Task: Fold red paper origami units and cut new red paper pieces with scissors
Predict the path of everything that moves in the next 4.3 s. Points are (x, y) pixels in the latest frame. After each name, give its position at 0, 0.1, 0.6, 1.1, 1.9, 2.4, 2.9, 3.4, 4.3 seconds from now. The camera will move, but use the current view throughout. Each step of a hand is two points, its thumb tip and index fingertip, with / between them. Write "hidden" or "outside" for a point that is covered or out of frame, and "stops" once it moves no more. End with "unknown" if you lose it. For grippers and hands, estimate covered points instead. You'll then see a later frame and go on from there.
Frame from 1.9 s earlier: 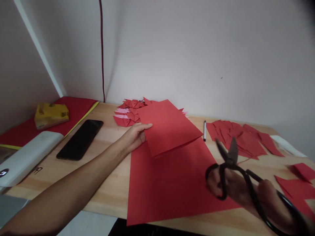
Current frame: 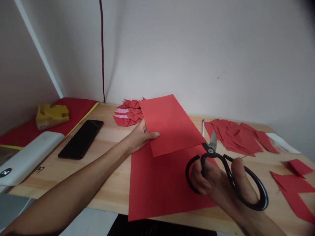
folded red paper sheet: (170, 125) (171, 126) (172, 127) (173, 129) (175, 132) (173, 132) (174, 132) (177, 134) (174, 133)
black-handled scissors: (219, 165) (220, 167) (222, 174) (221, 176) (219, 175) (215, 178) (214, 182) (219, 184) (217, 180)
left hand: (161, 134)/(158, 114) (162, 134)/(159, 114) (164, 136)/(162, 116) (164, 137)/(163, 118) (165, 140)/(165, 121) (164, 130)/(155, 108) (165, 134)/(165, 117) (166, 137)/(166, 119) (161, 129)/(165, 119)
right hand: (241, 158)/(200, 174) (239, 159)/(202, 177) (233, 165)/(210, 188) (233, 169)/(209, 191) (224, 166)/(202, 186) (216, 169)/(200, 189) (225, 174)/(196, 189) (228, 174)/(194, 187) (223, 172)/(196, 187)

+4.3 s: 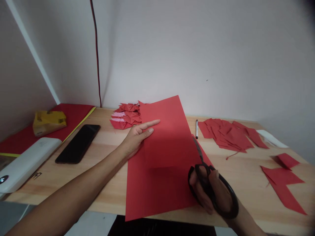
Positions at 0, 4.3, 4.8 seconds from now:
folded red paper sheet: (167, 134) (152, 134) (151, 130)
black-handled scissors: (207, 176) (186, 154) (187, 156)
left hand: (154, 130)/(158, 121) (140, 135)/(144, 126) (139, 134)/(142, 123)
right hand: (211, 167)/(189, 183) (188, 151)/(184, 179) (188, 153)/(179, 176)

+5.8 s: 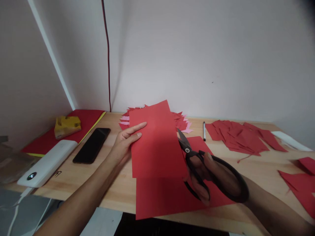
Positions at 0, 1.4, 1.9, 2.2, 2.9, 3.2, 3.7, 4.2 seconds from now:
folded red paper sheet: (156, 142) (154, 134) (157, 137) (157, 136) (156, 135) (155, 134) (154, 134) (151, 131)
black-handled scissors: (199, 163) (192, 155) (194, 156) (194, 154) (191, 149) (190, 148) (186, 148) (183, 143)
right hand: (201, 150)/(192, 183) (196, 142)/(179, 168) (200, 144)/(179, 168) (199, 142)/(179, 168) (194, 138)/(178, 164) (192, 137)/(178, 164) (191, 136)/(175, 160) (186, 133)/(171, 157)

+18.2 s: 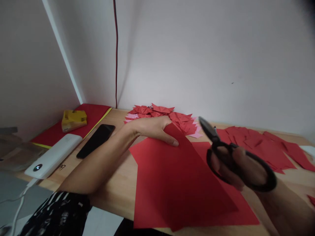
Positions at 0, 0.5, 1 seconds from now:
folded red paper sheet: (185, 178) (180, 152) (181, 158)
black-handled scissors: (228, 153) (243, 144) hidden
left hand: (178, 146)/(183, 146) (171, 128)/(174, 128) (174, 133)/(187, 130)
right hand: (230, 146)/(214, 170) (234, 138)/(241, 148) unknown

